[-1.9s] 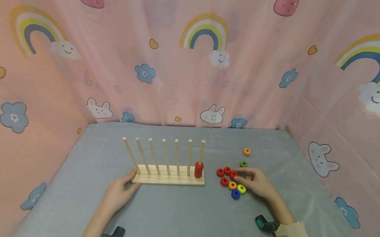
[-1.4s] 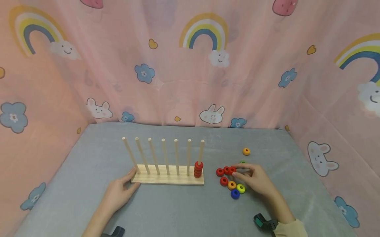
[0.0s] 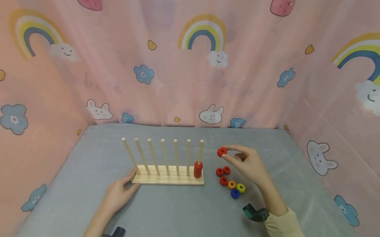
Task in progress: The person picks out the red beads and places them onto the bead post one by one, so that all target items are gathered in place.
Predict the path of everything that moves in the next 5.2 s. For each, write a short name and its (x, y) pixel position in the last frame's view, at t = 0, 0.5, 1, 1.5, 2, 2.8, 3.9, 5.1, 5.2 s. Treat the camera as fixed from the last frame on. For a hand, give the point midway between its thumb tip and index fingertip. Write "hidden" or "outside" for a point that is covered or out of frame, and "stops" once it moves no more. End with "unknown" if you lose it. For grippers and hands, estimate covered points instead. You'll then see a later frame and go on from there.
red bead: (222, 152) (215, 144) (210, 137) (212, 138) (209, 139) (204, 140) (203, 140) stops
right hand: (227, 153) (221, 144) (217, 138) (218, 139) (215, 140) (209, 141) (208, 141) (206, 144) (206, 144)

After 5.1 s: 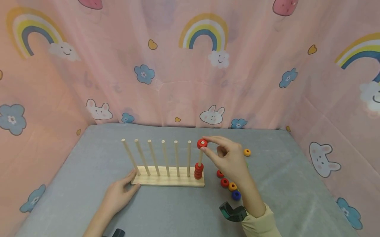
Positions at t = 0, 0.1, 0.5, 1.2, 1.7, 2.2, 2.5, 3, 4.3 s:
red bead: (202, 144) (202, 143) (203, 143) (202, 144) (202, 144) (200, 163) stops
right hand: (207, 145) (207, 144) (207, 144) (207, 144) (207, 143) (209, 143) (209, 143) (214, 141) (238, 167)

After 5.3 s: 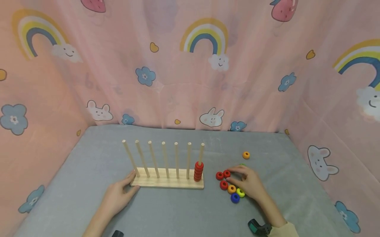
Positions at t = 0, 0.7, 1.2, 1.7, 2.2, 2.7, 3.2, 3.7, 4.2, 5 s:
red bead: (227, 174) (229, 172) (229, 172) (231, 170) (235, 164) (234, 165) (230, 162) (220, 154) (211, 145) (213, 141)
right hand: (231, 174) (233, 172) (233, 172) (235, 170) (239, 165) (238, 165) (234, 163) (225, 156) (216, 146) (218, 142)

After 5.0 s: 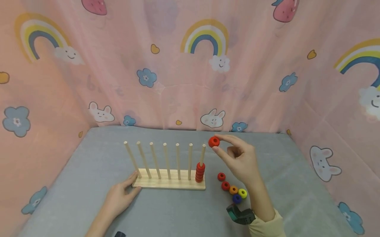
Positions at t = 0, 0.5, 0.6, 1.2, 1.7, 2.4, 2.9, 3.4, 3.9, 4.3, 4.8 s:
red bead: (214, 142) (208, 143) (207, 143) (204, 145) (203, 146) (204, 146) (203, 147) (201, 162) stops
right hand: (219, 143) (213, 144) (212, 144) (209, 146) (209, 147) (209, 148) (209, 148) (209, 148) (208, 148) (213, 145) (231, 153)

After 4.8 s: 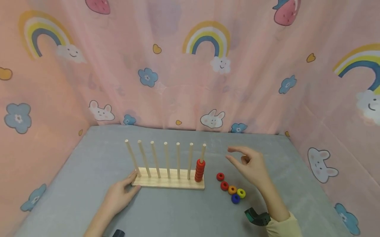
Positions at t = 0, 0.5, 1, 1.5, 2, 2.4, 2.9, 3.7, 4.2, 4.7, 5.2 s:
red bead: (220, 176) (220, 176) (220, 176) (220, 176) (220, 176) (221, 176) (223, 175) (227, 168) (230, 164) (226, 164) (219, 157)
right hand: (231, 153) (231, 167) (229, 173) (227, 176) (226, 176) (225, 176) (227, 174) (231, 168) (235, 164) (231, 164) (225, 159)

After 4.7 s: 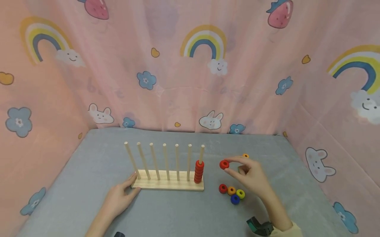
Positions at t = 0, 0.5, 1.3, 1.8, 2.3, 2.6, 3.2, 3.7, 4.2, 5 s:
red bead: (224, 165) (217, 158) (210, 145) (203, 145) (202, 147) (201, 151) (200, 160) stops
right hand: (229, 165) (223, 159) (215, 147) (208, 146) (208, 148) unknown

